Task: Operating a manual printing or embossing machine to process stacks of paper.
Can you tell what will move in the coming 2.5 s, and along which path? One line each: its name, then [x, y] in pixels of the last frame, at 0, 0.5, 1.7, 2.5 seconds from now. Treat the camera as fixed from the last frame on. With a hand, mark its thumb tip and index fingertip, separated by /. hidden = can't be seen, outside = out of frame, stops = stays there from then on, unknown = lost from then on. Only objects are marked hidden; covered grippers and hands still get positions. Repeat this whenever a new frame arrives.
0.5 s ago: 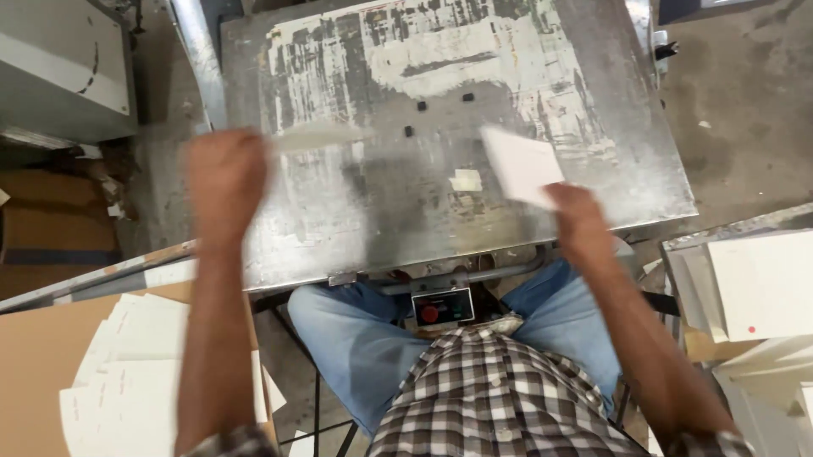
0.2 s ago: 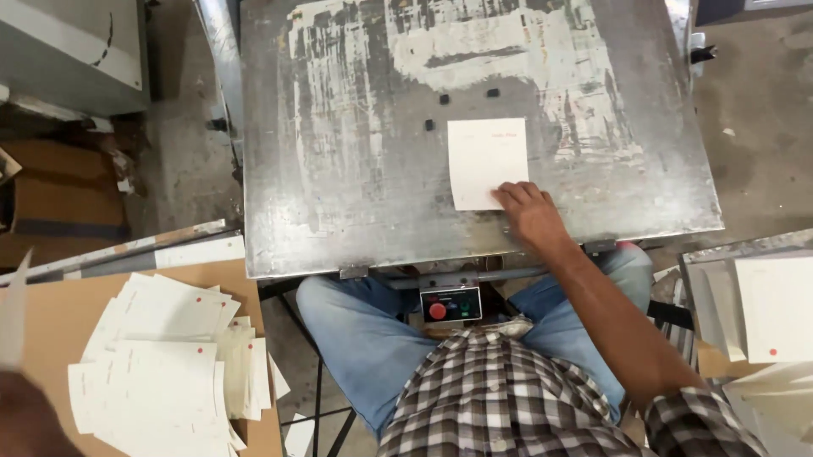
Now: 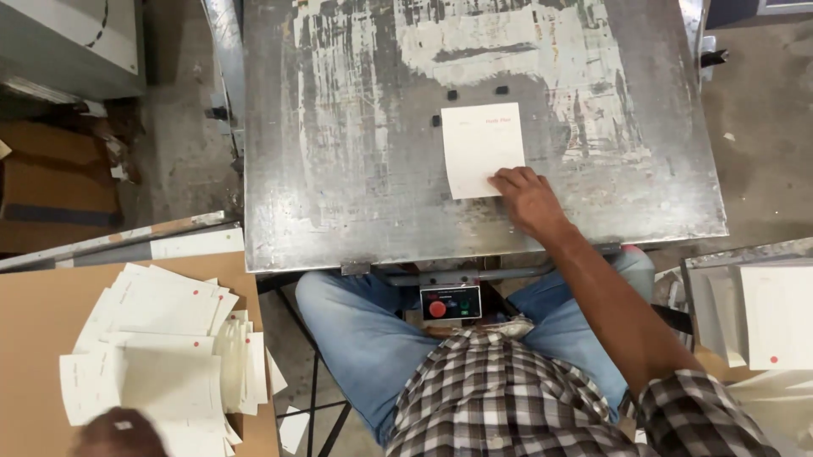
white printed paper card: [94, 385] [130, 405] hidden hidden
left hand: [115, 415]/[122, 418] [203, 394]/[202, 402] [320, 300]/[316, 292] [353, 301]/[354, 292]
right hand: [513, 198]/[494, 180] [507, 188]/[492, 174] [583, 189]/[597, 165] [755, 330]/[789, 312]

